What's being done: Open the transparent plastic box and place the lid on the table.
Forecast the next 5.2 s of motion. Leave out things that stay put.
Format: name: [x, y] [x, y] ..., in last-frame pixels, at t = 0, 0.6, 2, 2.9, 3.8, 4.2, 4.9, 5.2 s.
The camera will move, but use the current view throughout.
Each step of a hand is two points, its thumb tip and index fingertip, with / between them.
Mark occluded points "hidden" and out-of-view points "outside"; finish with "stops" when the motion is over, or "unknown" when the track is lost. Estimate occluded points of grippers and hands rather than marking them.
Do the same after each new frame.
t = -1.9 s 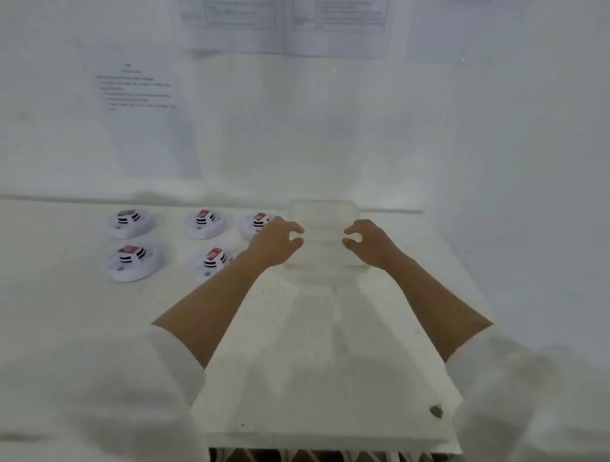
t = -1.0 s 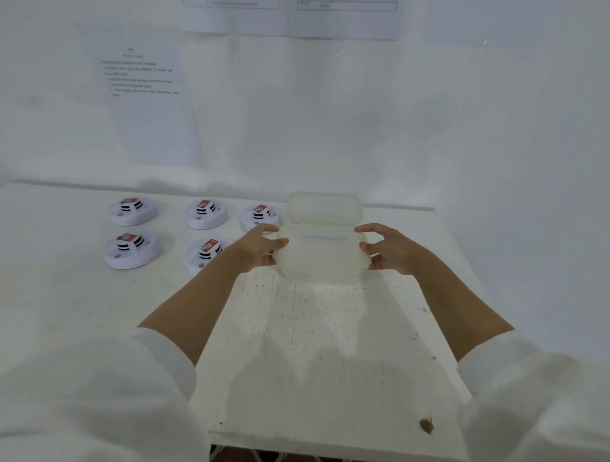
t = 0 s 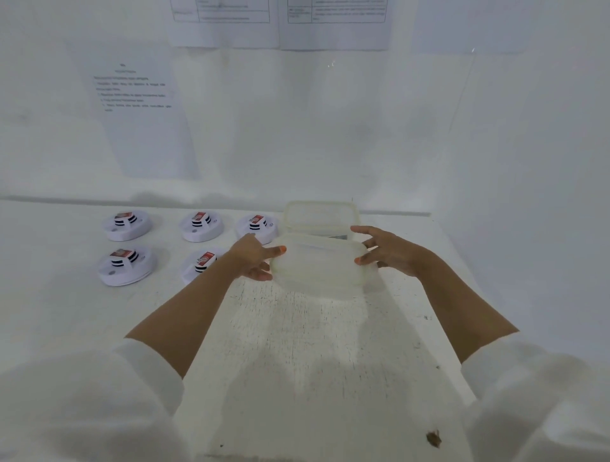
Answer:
large clear lid with green rim: [319, 260] [327, 270] [320, 266] [322, 250] [319, 246] [319, 280] [318, 294] [316, 298]
large clear plastic box: [319, 272] [328, 284] [321, 280] [322, 264] stops
left hand: [285, 249]/[267, 250] [303, 261]/[285, 253] [305, 267]/[289, 234] [298, 257]/[283, 232] [265, 251]/[276, 233] [261, 293]/[261, 284] [253, 309]/[261, 301] [250, 315]/[258, 307]
right hand: [356, 264]/[349, 232] [349, 262]/[342, 243] [335, 245]/[332, 235] [351, 236]/[350, 221] [373, 251]/[366, 240] [377, 299]/[372, 288] [374, 311]/[366, 302] [374, 316]/[365, 305]

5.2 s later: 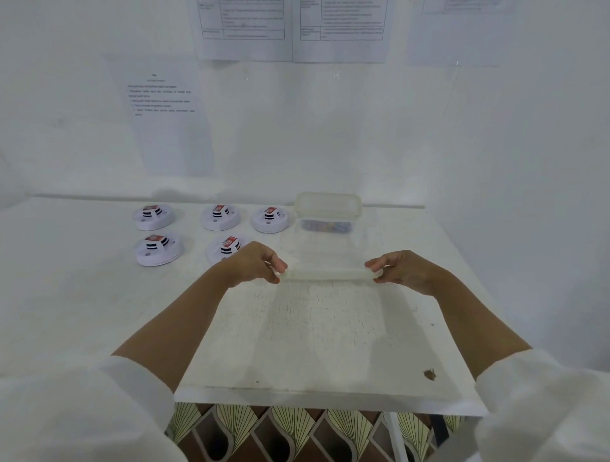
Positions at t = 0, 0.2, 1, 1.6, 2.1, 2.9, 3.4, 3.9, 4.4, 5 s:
large clear lid with green rim: [328, 273] [330, 281] [327, 296] stops
left hand: [273, 285]/[281, 276] [274, 289]/[282, 282] [275, 258]/[291, 260] [299, 208]/[294, 201] [303, 201]/[307, 196] [308, 202]/[289, 197] [309, 200]/[301, 186] [312, 200]/[312, 190] [314, 200]/[307, 183] [308, 201]/[292, 191]
right hand: [378, 284]/[370, 274] [380, 288]/[372, 278] [385, 269]/[365, 266] [359, 203]/[357, 200] [352, 206]/[349, 196] [351, 204]/[351, 189] [343, 186]/[337, 184] [340, 194]/[333, 188] [341, 195]/[341, 182] [348, 196]/[354, 201]

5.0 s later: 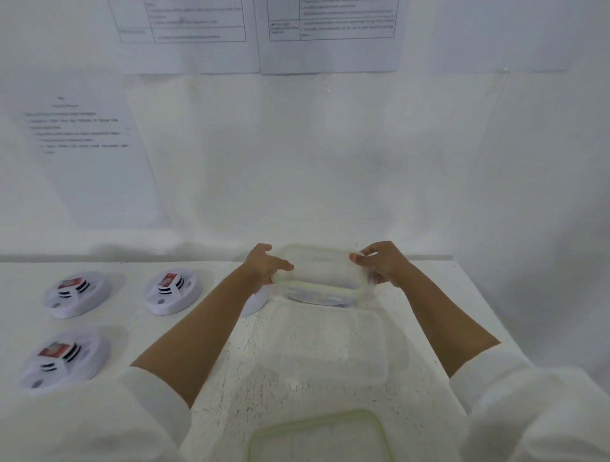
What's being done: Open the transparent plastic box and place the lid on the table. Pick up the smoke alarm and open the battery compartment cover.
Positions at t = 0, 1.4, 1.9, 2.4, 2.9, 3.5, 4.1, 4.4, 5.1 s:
small clear lid with green rim: [321, 269] [331, 398] outside outside [331, 442] [330, 435] stops
white round smoke alarm: [173, 355] [173, 355] [173, 355] [173, 355] [173, 355] [173, 355] [184, 354] [193, 350] [275, 294]
left hand: [292, 267]/[272, 249] [255, 380]/[259, 356] outside/[255, 449] outside/[270, 424] [264, 439]/[278, 396] [245, 398]/[245, 356] [157, 403]/[166, 329] [166, 401]/[176, 328] [263, 336]/[259, 269]
right hand: [349, 257]/[358, 261] [411, 372]/[397, 355] outside/[388, 420] [389, 461]/[376, 411] [385, 439]/[378, 392] [326, 382]/[332, 333] [171, 400]/[207, 327] [170, 401]/[202, 331] [270, 345]/[275, 281]

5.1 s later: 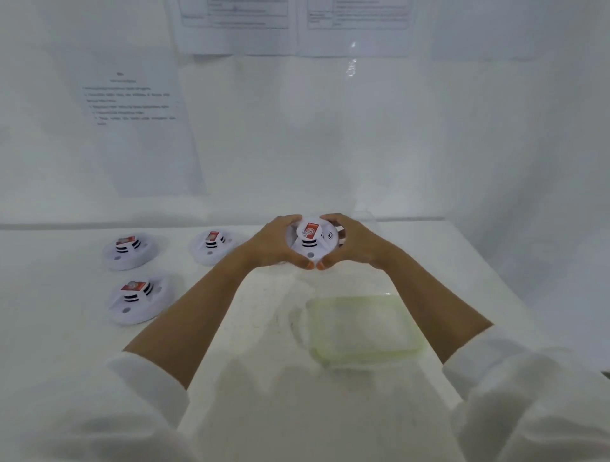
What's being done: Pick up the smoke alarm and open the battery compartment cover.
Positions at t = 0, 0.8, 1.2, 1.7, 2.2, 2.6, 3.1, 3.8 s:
white round smoke alarm: [313, 238] [365, 209] [363, 214] [360, 213] [353, 215] [354, 215] [359, 234] [317, 276]
white battery cover plate: hidden [359, 209] [354, 214] [351, 215] [345, 215] [345, 217] [354, 230] [356, 330]
left hand: [311, 264]/[299, 218] [376, 247]/[345, 195] [357, 252]/[342, 192] [360, 248]/[339, 195] [350, 248]/[333, 198] [349, 250]/[336, 199] [355, 273]/[333, 214] [318, 311]/[299, 242]
right hand: [319, 268]/[316, 224] [364, 213]/[352, 222] [361, 215]/[359, 208] [355, 234]/[343, 195] [349, 235]/[338, 200] [350, 236]/[336, 204] [352, 218]/[352, 214] [357, 306]/[351, 301]

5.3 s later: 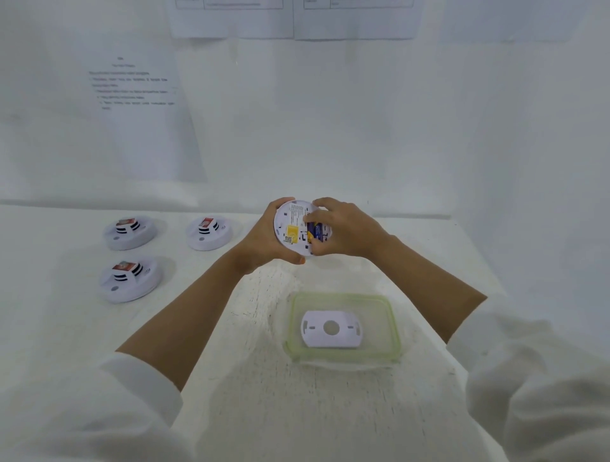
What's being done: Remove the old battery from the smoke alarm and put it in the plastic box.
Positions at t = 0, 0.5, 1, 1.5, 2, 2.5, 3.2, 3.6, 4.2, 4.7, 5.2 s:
white round smoke alarm: [302, 228] [301, 228] [298, 224] [295, 222] [286, 224] [285, 223] [297, 222] [295, 222] [282, 205] stops
blue and yellow battery: [319, 231] [317, 230] [314, 225] [311, 221] [313, 223] [308, 263] stops
blue and yellow battery: [311, 231] [308, 229] [305, 227] [303, 222] [301, 223] [297, 223] [310, 224] [308, 224] [315, 266] stops
left hand: [303, 266]/[299, 207] [301, 264]/[299, 208] [297, 259]/[295, 204] [293, 257]/[292, 204] [288, 260]/[282, 204] [285, 256]/[278, 202] [298, 256]/[293, 202] [296, 256]/[291, 201] [286, 236]/[275, 187] stops
right hand: [316, 252]/[313, 227] [315, 255]/[313, 235] [308, 238]/[304, 215] [308, 228]/[305, 210] [306, 238]/[316, 219] [309, 255]/[316, 247] [301, 220]/[313, 212] [302, 216]/[317, 210] [318, 268]/[318, 264] [304, 228]/[311, 228] [310, 200]/[311, 192]

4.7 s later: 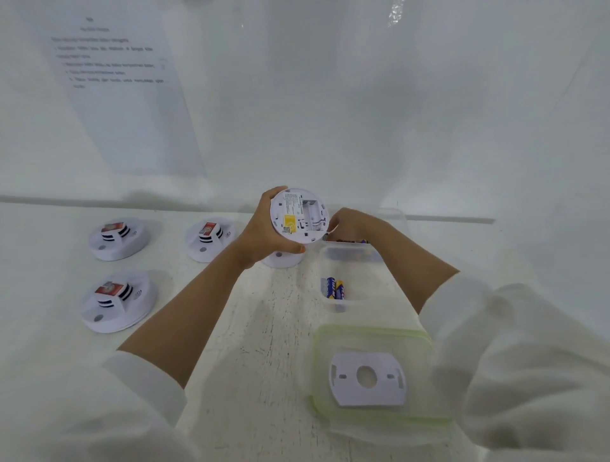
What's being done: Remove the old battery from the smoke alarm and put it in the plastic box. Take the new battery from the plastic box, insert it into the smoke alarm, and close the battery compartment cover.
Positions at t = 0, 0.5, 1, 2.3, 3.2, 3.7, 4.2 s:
white round smoke alarm: [299, 215] [298, 214] [306, 214] [305, 211] [307, 232] [308, 273] [303, 325]
black battery: hidden [338, 203] [316, 209] [312, 210] [318, 230] [320, 272] [315, 325]
black battery: hidden hidden hidden hidden [327, 230] [330, 267] [326, 325]
left hand: [303, 251]/[292, 194] [305, 252]/[290, 193] [319, 256]/[299, 189] [309, 246]/[296, 189] [317, 285]/[299, 204] [315, 331]/[304, 245] [309, 391]/[294, 287]
right hand: [324, 237]/[331, 235] [333, 205]/[333, 194] [312, 221]/[317, 207] [329, 239]/[330, 230] [331, 221]/[324, 207] [338, 267]/[328, 243] [362, 399]/[349, 353]

